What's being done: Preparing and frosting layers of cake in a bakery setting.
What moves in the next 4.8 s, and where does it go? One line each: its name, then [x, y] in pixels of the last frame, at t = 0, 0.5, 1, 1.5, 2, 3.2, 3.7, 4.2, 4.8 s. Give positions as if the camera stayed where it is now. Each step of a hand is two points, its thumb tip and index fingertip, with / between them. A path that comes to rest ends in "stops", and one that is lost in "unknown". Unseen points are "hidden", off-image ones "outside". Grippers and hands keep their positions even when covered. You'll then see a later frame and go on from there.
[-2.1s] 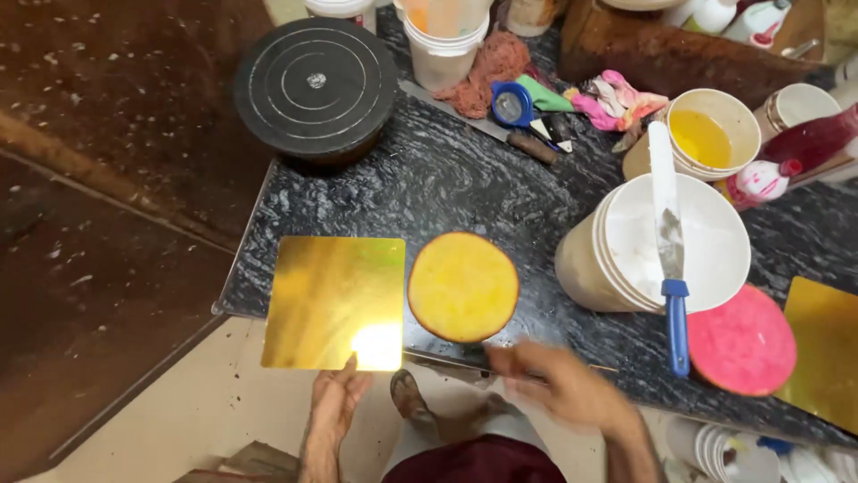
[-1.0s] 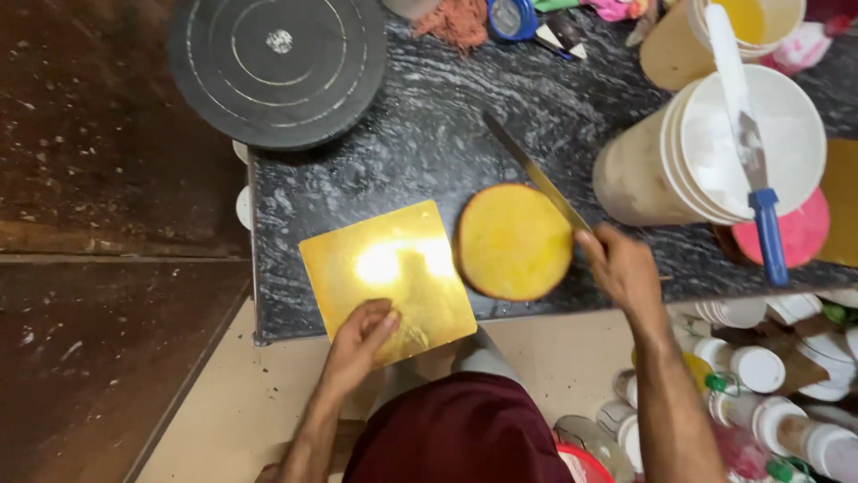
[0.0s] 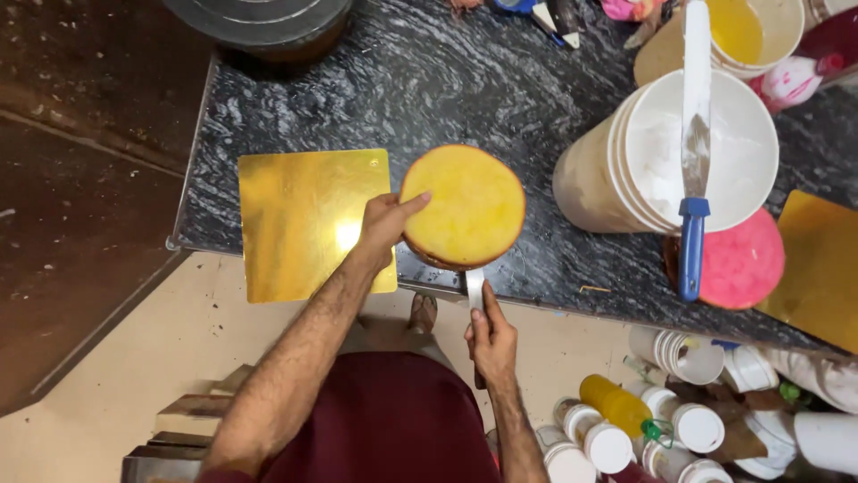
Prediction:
round yellow sponge cake: [463, 207] [380, 208] [296, 211] [322, 213] [310, 218] [304, 139] outside [261, 10] [312, 177]
square gold cake board: [318, 224] [318, 224] [318, 224] [319, 215] [329, 212] [322, 151] [257, 12] [268, 36] [315, 182]
long knife with wooden handle: [476, 298] [412, 290] [337, 286] [361, 286] [357, 284] [404, 294] [465, 322] [513, 345] [452, 167]
round black cake turntable: [261, 13] [261, 13] [261, 13] [261, 13] [261, 13] [261, 13] [261, 13] outside [329, 133]
left hand: [424, 196]/[401, 195] [346, 224]/[340, 205] [238, 246]/[235, 240] [242, 234]/[271, 234] [250, 226]/[277, 221] [229, 159]/[265, 152] [170, 22]/[225, 20] [194, 53]/[203, 30] [205, 224]/[253, 199]
right hand: [474, 312]/[484, 282] [435, 310]/[438, 278] [371, 299]/[369, 271] [392, 300]/[390, 273] [401, 307]/[398, 272] [469, 357]/[465, 309] unknown

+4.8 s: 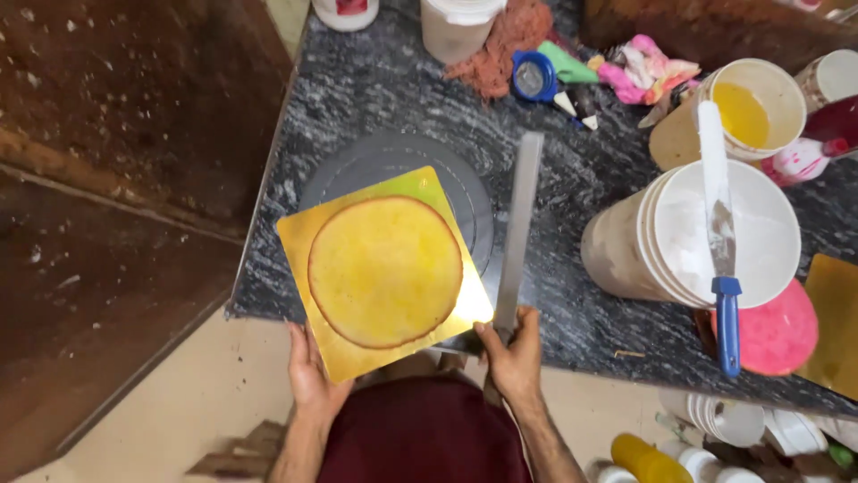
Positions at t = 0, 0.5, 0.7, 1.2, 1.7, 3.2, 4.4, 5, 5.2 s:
round yellow sponge cake: [385, 272] [393, 249] [393, 249] [392, 247] [394, 242] [390, 241] [382, 242] [368, 236] [374, 237]
square gold cake board: [385, 275] [390, 251] [390, 251] [394, 248] [395, 242] [396, 242] [388, 243] [373, 240] [380, 238]
long knife with wooden handle: [513, 262] [553, 250] [516, 268] [479, 304] [479, 287] [504, 297] [503, 272] [456, 268] [493, 280]
left hand: [288, 318]/[325, 291] [296, 289]/[302, 277] [347, 266]/[328, 236] [465, 246]/[462, 211] [467, 245]/[467, 208] [463, 243]/[462, 212] [454, 231]/[449, 197] [447, 229]/[439, 195] [448, 236]/[445, 202]
right hand: [477, 323]/[502, 311] [515, 317]/[533, 307] [514, 345]/[532, 310] [486, 390]/[497, 344] [481, 338]/[489, 306] [499, 347]/[507, 312] [498, 347]/[505, 309] [467, 336]/[471, 300] [493, 339]/[500, 304]

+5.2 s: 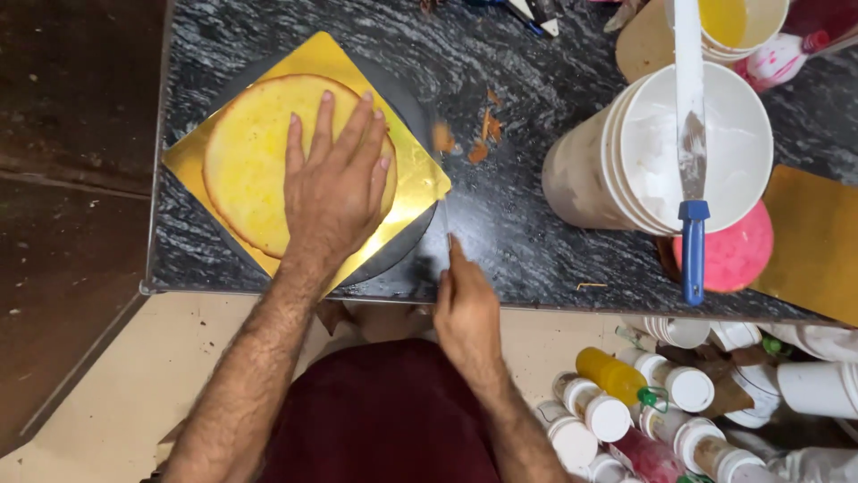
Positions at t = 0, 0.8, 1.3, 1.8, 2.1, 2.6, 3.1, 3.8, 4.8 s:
round yellow sponge cake: [299, 166] [300, 154] [311, 155] [308, 163] [306, 158] [312, 161] [305, 154] [313, 153] [312, 144]
square gold cake board: [307, 168] [308, 158] [318, 162] [321, 166] [319, 162] [323, 169] [316, 163] [325, 161] [322, 155]
long knife with wooden handle: [444, 208] [439, 210] [411, 161] [432, 209] [401, 161] [440, 206] [408, 195] [409, 160] [408, 141]
left hand: [384, 159]/[378, 116] [387, 157]/[384, 115] [396, 144]/[388, 101] [389, 143]/[379, 101] [388, 147]/[378, 102] [394, 144]/[383, 104] [390, 147]/[382, 101] [396, 140]/[387, 96] [396, 147]/[389, 100]
right hand: [447, 273]/[453, 235] [445, 283]/[450, 243] [419, 237]/[425, 199] [444, 279]/[451, 236] [416, 248]/[422, 203] [448, 277]/[456, 235] [423, 265]/[428, 226] [419, 231]/[424, 193] [417, 210]/[422, 171]

